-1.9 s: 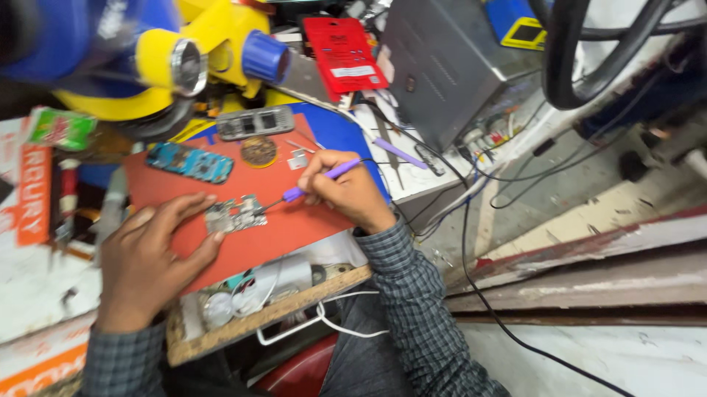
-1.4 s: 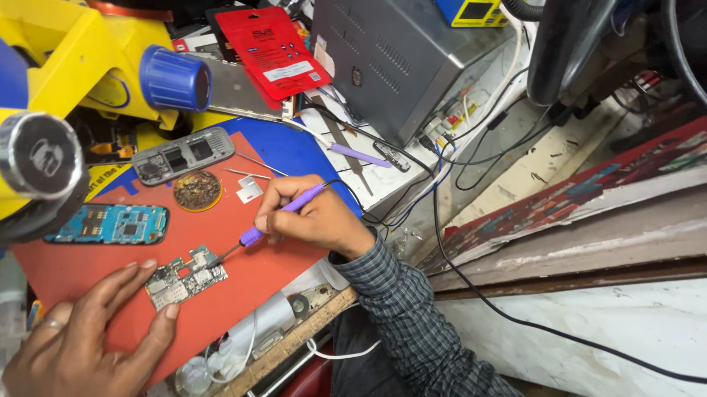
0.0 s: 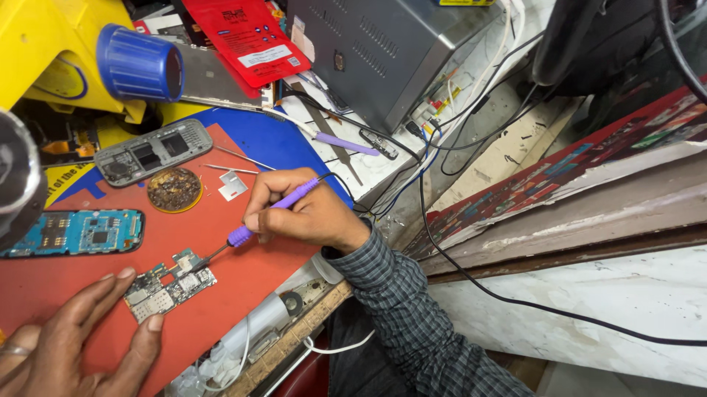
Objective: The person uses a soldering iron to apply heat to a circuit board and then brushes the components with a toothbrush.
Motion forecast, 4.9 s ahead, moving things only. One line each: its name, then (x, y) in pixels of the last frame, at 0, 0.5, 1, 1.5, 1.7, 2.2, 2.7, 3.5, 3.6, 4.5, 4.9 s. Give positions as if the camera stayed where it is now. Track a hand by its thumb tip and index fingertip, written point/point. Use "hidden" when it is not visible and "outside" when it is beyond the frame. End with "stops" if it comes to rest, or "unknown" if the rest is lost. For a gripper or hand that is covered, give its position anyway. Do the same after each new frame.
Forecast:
left hand: (153, 325)/(98, 286) (154, 316)/(116, 278) (148, 325)/(100, 291) (153, 325)/(102, 301) (152, 326)/(103, 300) (155, 325)/(104, 299) (155, 328)/(103, 301) (154, 326)/(102, 301) (153, 324)/(100, 301) stops
right hand: (254, 220)/(258, 224) (270, 210)/(274, 212) (261, 214)/(264, 216) (255, 221)/(258, 221) stops

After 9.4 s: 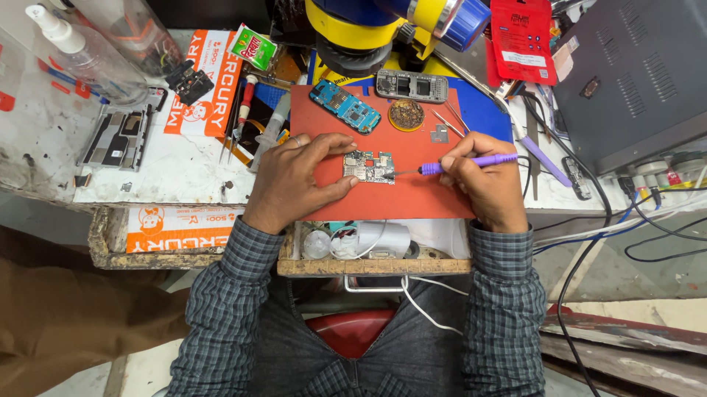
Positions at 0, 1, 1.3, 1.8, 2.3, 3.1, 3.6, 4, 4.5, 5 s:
purple soldering iron: (451, 165) (597, 181) (659, 246) outside outside outside outside stops
purple and white toothbrush: (526, 141) (526, 141) (526, 141) (526, 141) (526, 141) (526, 141) (526, 141) (526, 141) (557, 137) (474, 190)
left hand: (354, 180)/(345, 143) (355, 174)/(350, 143) (356, 174)/(352, 141) (352, 171)/(348, 139) (353, 173)/(347, 141) (355, 171)/(350, 142) (354, 173)/(349, 144) (356, 173)/(349, 143) (358, 176)/(357, 146) (358, 177)/(362, 164)
right hand: (448, 158)/(451, 163) (613, 195)/(595, 185) (682, 261)/(671, 253) outside outside outside outside (628, 166)/(626, 168) (551, 147)/(563, 136) (474, 201)/(479, 184)

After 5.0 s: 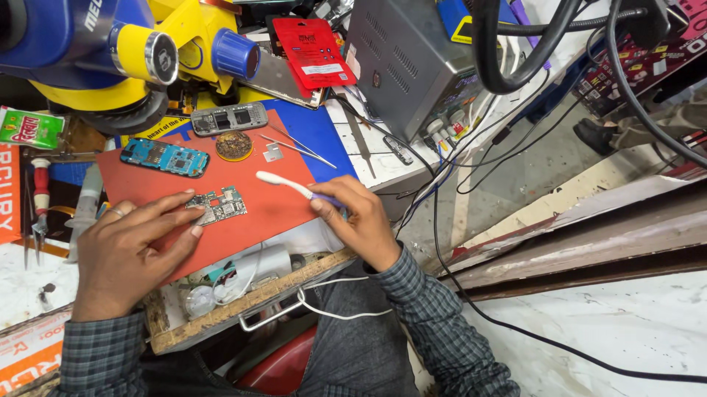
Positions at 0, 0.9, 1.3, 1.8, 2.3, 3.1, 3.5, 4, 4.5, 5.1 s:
purple and white toothbrush: (310, 195) (281, 207) (299, 204) (279, 220) (280, 221) (273, 219) (275, 223) (273, 226) (289, 222) (257, 223)
left hand: (199, 229)/(198, 215) (202, 227)/(197, 211) (199, 238)/(193, 222) (192, 244)/(185, 235) (194, 245)/(187, 234) (191, 240)/(186, 230) (194, 240)/(187, 230) (194, 242)/(187, 234) (189, 240)/(181, 229) (184, 240)/(176, 225)
right hand: (314, 205)/(314, 188) (292, 217)/(281, 197) (303, 212)/(294, 198) (285, 225)/(270, 214) (287, 225)/(276, 218) (281, 226)/(273, 216) (284, 232)/(276, 222) (286, 241)/(278, 231) (287, 228)/(289, 220) (267, 236)/(262, 224)

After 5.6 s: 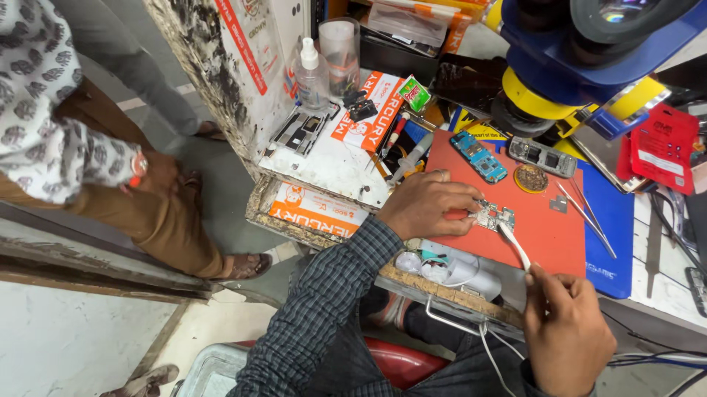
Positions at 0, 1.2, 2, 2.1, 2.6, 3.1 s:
purple and white toothbrush: (528, 267) (539, 267) (565, 223) (558, 215) (551, 207) (551, 207)
left hand: (470, 222)/(471, 209) (474, 230)/(475, 217) (474, 220)/(481, 197) (474, 217)/(480, 195) (470, 202)/(474, 178) (472, 212)/(475, 191)
right hand: (528, 278)/(536, 273) (542, 285)/(548, 274) (569, 228)/(577, 223) (554, 210)/(567, 201) (284, 114)/(248, 45) (222, 38)/(165, 35)

